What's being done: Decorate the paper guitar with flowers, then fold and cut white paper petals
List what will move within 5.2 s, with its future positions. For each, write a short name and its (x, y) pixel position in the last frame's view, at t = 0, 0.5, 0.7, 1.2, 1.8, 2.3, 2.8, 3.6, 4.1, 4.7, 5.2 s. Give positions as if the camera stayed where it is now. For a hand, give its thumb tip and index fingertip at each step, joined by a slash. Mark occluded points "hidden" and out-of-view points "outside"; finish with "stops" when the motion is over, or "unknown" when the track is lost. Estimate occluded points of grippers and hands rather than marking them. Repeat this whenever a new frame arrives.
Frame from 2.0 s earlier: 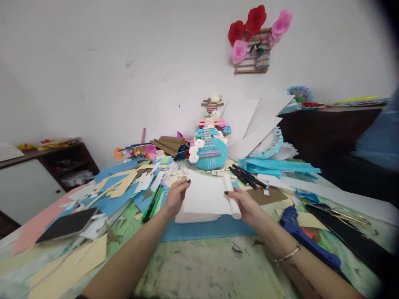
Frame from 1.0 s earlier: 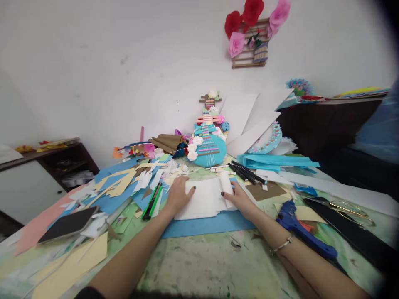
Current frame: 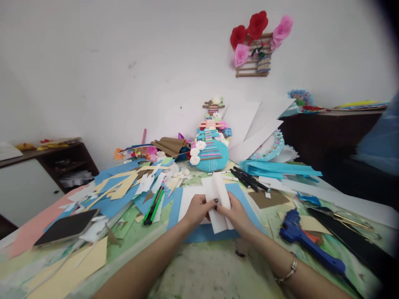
white tissue roll: (223, 199) (229, 195) (232, 196) (234, 192) (231, 181) (230, 195) (236, 193) (264, 177) (250, 183) (306, 155) (270, 163)
left hand: (217, 197)/(216, 204) (198, 193)/(196, 196) (193, 197)/(188, 199) (216, 208)/(211, 192) (213, 199)/(208, 187) (205, 192)/(206, 194) (186, 197)/(184, 201) (213, 207)/(211, 192) (191, 192)/(187, 183) (191, 194)/(187, 182) (189, 195)/(183, 181)
right hand: (217, 205)/(217, 194) (227, 200)/(228, 191) (230, 201)/(233, 192) (230, 202)/(232, 187) (227, 193)/(234, 174) (224, 199)/(223, 189) (234, 199)/(233, 189) (257, 181)/(264, 167) (241, 190)/(244, 184) (317, 168)/(306, 161) (275, 167)/(269, 160)

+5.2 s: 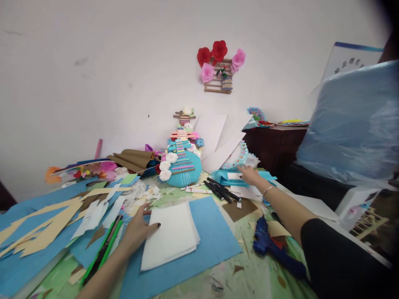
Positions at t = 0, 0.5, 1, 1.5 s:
folded turquoise paper: (240, 179) (239, 179) (230, 178) (223, 177)
right hand: (242, 175)/(237, 169) (224, 179)/(219, 178) (226, 172)/(226, 164) (215, 178)/(214, 168)

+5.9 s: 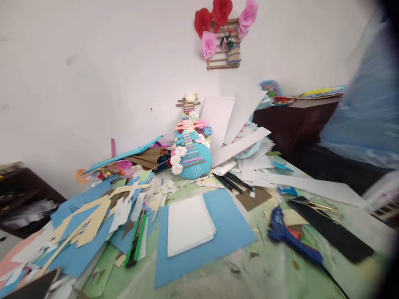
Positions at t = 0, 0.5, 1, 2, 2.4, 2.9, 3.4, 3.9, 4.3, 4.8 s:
blue glue gun: (287, 234) (287, 234) (286, 234) (382, 232) (389, 245) stops
pale yellow paper rectangle: (292, 218) (292, 218) (292, 218) (292, 218) (292, 218) (281, 215) (284, 191) (223, 240) (217, 236) (220, 241)
brown paper scrap: hidden hidden hidden (302, 249) (302, 249) (302, 249) (283, 213) (231, 267) (224, 254) (229, 261)
small cream paper scrap: hidden hidden hidden hidden hidden hidden hidden (220, 282) (215, 274) (225, 283)

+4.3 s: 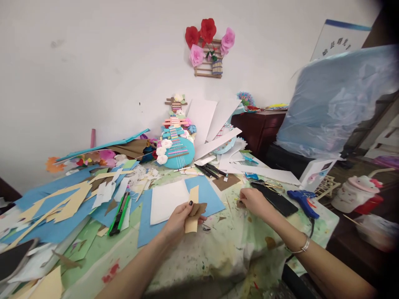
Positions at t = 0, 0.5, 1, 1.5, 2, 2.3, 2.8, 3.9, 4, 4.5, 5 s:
pale yellow paper rectangle: (194, 197) (196, 201) (196, 198) (181, 189) (184, 189) (200, 183) (195, 185) (136, 180) stops
brown paper scrap: (198, 210) (202, 216) (204, 219) (190, 210) (185, 207) (130, 191) (90, 196) stops
small cream paper scrap: (191, 225) (198, 231) (202, 232) (186, 220) (183, 218) hidden hidden hidden hidden hidden hidden
left hand: (196, 201)/(198, 208) (199, 207)/(194, 219) (197, 206)/(202, 210) (185, 198)/(184, 200) (181, 197)/(179, 199) (131, 177)/(124, 182) (137, 179)/(135, 175) (130, 181)/(131, 179) (132, 180)/(134, 176) (161, 192)/(152, 197) unknown
right hand: (245, 200)/(242, 200) (252, 194)/(249, 194) (211, 209)/(206, 210) (186, 192)/(188, 200) (188, 188)/(188, 193) (202, 175)/(204, 179) (199, 179)/(200, 181) (266, 179)/(264, 177) (266, 181)/(264, 180) unknown

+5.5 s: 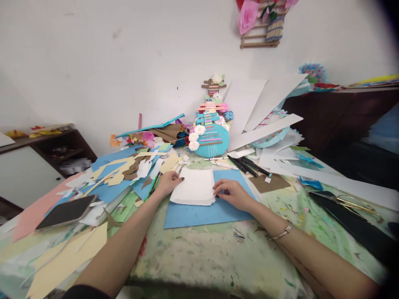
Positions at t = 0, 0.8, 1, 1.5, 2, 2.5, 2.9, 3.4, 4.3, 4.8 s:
stack of white tissue squares: (194, 187) (182, 183) stops
left hand: (182, 178)/(179, 180) (168, 175)/(169, 170) (198, 186)/(197, 180) (216, 206)/(218, 208) (214, 206)/(212, 208) (213, 204)/(208, 206) (213, 202)/(208, 206) (212, 203)/(207, 205) (212, 207)/(227, 205) (217, 211)/(219, 208)
right hand: (220, 194)/(214, 197) (249, 196)/(245, 199) (249, 198)/(246, 201) (250, 199)/(246, 198) (250, 200)/(251, 202) (248, 197)/(250, 199) (247, 197)/(249, 199) (248, 199)/(249, 200) (248, 197)/(240, 196) (245, 209)/(241, 205)

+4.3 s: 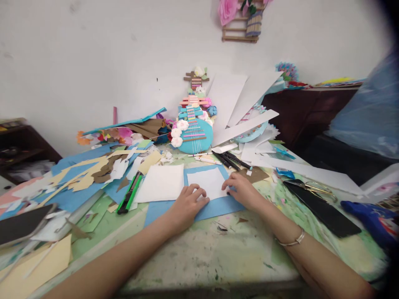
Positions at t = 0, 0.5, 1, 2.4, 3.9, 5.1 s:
single white tissue square: (208, 184) (208, 183) (209, 185) (207, 185) (214, 167) (214, 167)
left hand: (196, 203)/(211, 201) (200, 207)/(203, 204) (192, 213)/(195, 215) (204, 213)/(196, 216) (144, 178)/(145, 178) (208, 212)/(211, 198)
right hand: (230, 190)/(223, 190) (228, 202)/(225, 199) (237, 197)/(232, 199) (225, 197)/(229, 194) (183, 192)/(177, 193) (232, 191)/(232, 191)

